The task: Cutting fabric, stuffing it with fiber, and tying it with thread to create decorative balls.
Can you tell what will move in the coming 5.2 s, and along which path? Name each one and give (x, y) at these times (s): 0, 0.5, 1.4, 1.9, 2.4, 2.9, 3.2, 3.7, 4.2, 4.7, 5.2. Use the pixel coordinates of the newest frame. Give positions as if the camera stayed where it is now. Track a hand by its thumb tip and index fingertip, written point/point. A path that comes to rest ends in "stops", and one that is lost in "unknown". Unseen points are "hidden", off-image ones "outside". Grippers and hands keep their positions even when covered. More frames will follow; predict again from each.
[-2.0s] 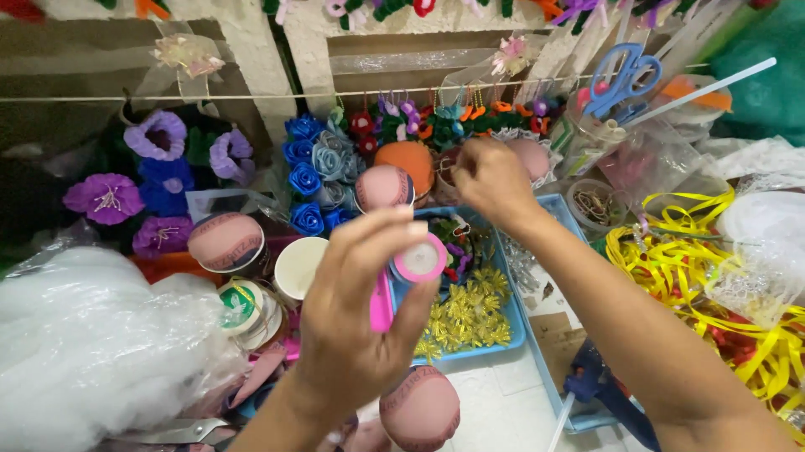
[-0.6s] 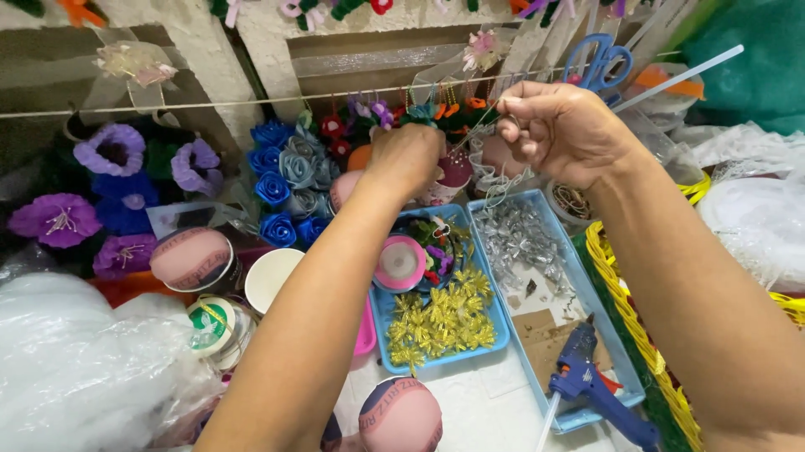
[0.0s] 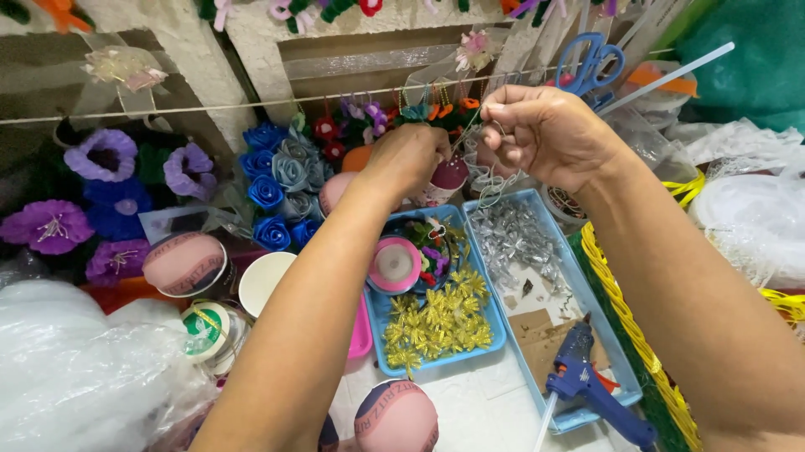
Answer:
needle with pale thread: (474, 123) (476, 126) (467, 143) (469, 138) (475, 144) (502, 156) (501, 158) (487, 173) (487, 167) (544, 162) (459, 142)
left hand: (428, 154)/(445, 160) (451, 153)/(452, 150) (459, 127)/(463, 126) (458, 127)/(461, 124) (450, 158)/(455, 153) (455, 152)/(457, 149) (458, 152)/(470, 144) (454, 136)/(452, 161) (445, 138)/(446, 165) stops
right hand: (487, 116)/(491, 117) (494, 113)/(485, 113) (475, 116)/(459, 137) (478, 104)/(450, 137) (502, 92)/(446, 134) (529, 111)/(469, 139) (523, 117)/(467, 148) (514, 140)/(462, 169) (514, 184)/(503, 185) (636, 185)/(646, 210) (646, 165)/(647, 151)

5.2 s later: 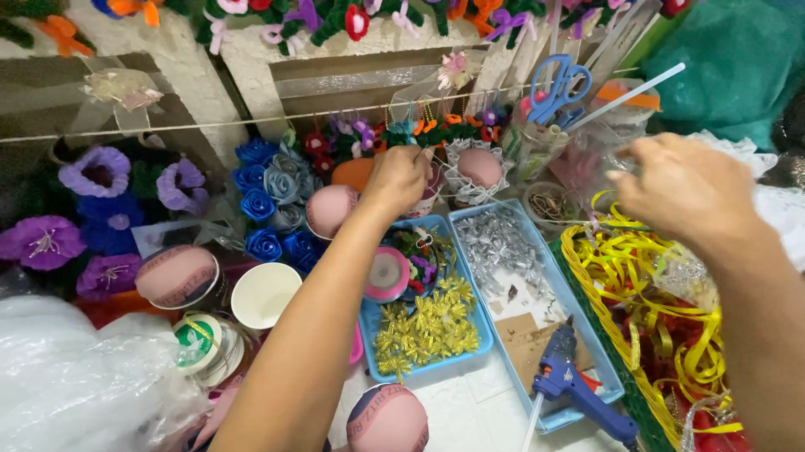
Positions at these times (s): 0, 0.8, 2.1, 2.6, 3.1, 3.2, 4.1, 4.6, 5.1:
needle with pale thread: (443, 156) (450, 166) hidden hidden (470, 162) (479, 164) (555, 115) (509, 149) (449, 278)
left hand: (430, 150)/(425, 180) (429, 153)/(429, 175) (418, 153)/(423, 178) (422, 153)/(425, 176) (424, 151)/(425, 172) (422, 152)/(425, 173) (438, 156)/(427, 182) (412, 168)/(414, 162) (416, 218)/(422, 210)
right hand: (615, 174)/(616, 162) (462, 173)/(446, 173) unknown

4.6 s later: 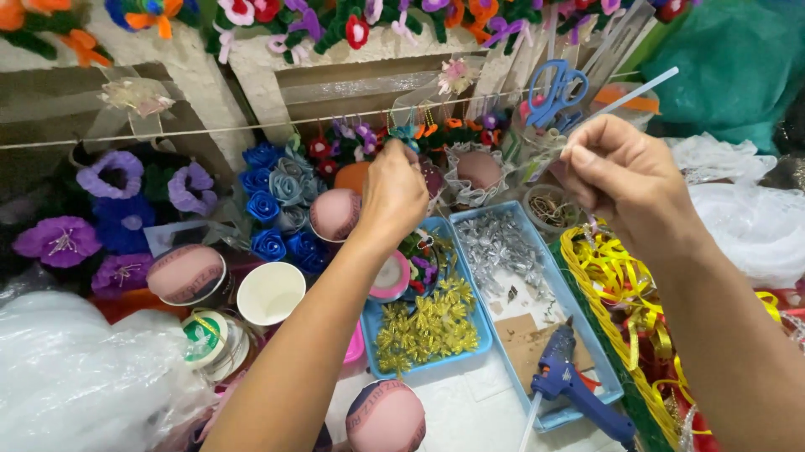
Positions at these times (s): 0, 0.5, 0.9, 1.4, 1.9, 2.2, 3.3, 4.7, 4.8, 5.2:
needle with pale thread: (503, 151) (447, 276) (435, 256) (396, 241) (418, 224) (420, 223) (431, 185) (424, 279) (420, 291) (411, 314)
left hand: (411, 170)/(413, 164) (415, 219)/(422, 211) (394, 240)/(397, 239) (376, 251)/(382, 259) (384, 235)/(397, 238) (393, 236)/(399, 231) (416, 216)/(397, 176) (380, 285)/(464, 292) (375, 309)/(456, 317) (400, 374)/(424, 369)
right hand: (569, 156)/(570, 163) (461, 330)/(464, 335) (471, 272)/(471, 271) (399, 220)/(439, 225) (432, 198)/(428, 206) (430, 212)/(431, 217) (438, 159)/(439, 172) (438, 236)/(462, 272) (431, 237)/(455, 271) (427, 268)/(447, 301)

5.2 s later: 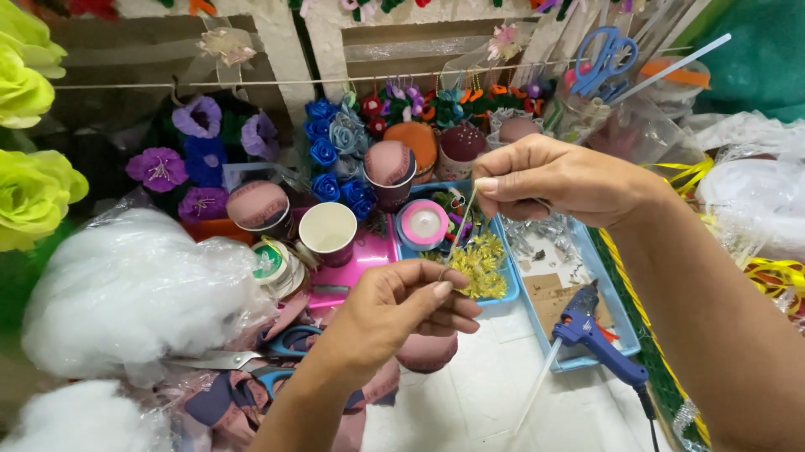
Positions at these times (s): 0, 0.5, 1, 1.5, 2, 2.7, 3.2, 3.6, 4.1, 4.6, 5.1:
needle with pale thread: (460, 232) (447, 267) (432, 304) (442, 269) (444, 262) (446, 256) (442, 252) (442, 252) (434, 253) stops
left hand: (447, 282)/(466, 283) (409, 311)/(427, 307) (428, 316)/(427, 316) (445, 274)/(446, 267) (439, 264)/(441, 264) (432, 259)/(437, 254) (429, 257)/(437, 245) (429, 255)/(438, 245) (422, 257)/(433, 251) (422, 258)/(430, 253) (422, 256)/(426, 258)
right hand: (479, 189)/(492, 222) (482, 228)/(476, 226) (444, 298)/(452, 308) (457, 270)/(453, 286) (455, 268)/(454, 276) (458, 259)/(456, 271) (457, 254)/(456, 266) (454, 251)/(453, 264) (440, 261)/(443, 267) (442, 253)/(444, 266) (433, 256)/(434, 267)

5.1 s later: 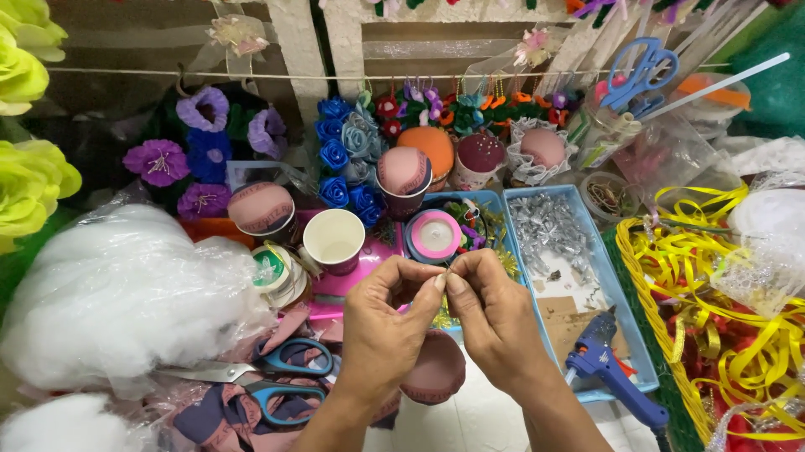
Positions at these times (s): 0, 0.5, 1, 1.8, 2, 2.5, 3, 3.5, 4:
right hand: (451, 279)/(451, 290) (461, 272)/(462, 289) (459, 278)/(462, 293) (460, 280)/(463, 284) (465, 282)/(464, 285) (465, 285)/(466, 297) (460, 288)/(464, 298) (455, 275)/(459, 290) (458, 273)/(462, 291)

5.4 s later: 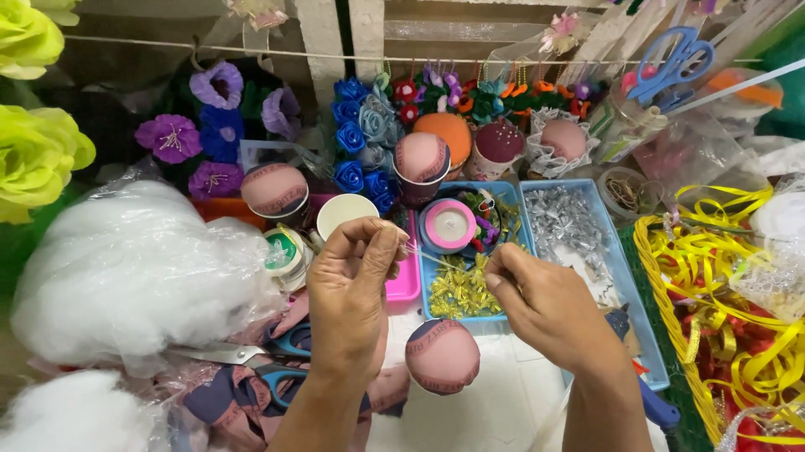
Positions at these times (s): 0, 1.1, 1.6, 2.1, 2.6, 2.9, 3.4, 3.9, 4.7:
needle with pale thread: (438, 260) (454, 265) (495, 263) (418, 182) (458, 204) (472, 195) (469, 179) stops
left hand: (392, 236)/(392, 230) (446, 261)/(444, 261) (435, 253)/(431, 258) (281, 75)/(280, 84) (457, 126)/(450, 138) (483, 155)/(479, 160) (478, 166)/(473, 166) (473, 171)/(472, 176) (477, 176)/(476, 176)
right hand: (493, 273)/(492, 281) (472, 279)/(465, 282) (540, 239)/(539, 243) (620, 189)/(613, 189) (532, 202)/(512, 175) (498, 210)/(477, 177) (476, 205)/(468, 195) (469, 195)/(458, 199) (466, 200)/(458, 195)

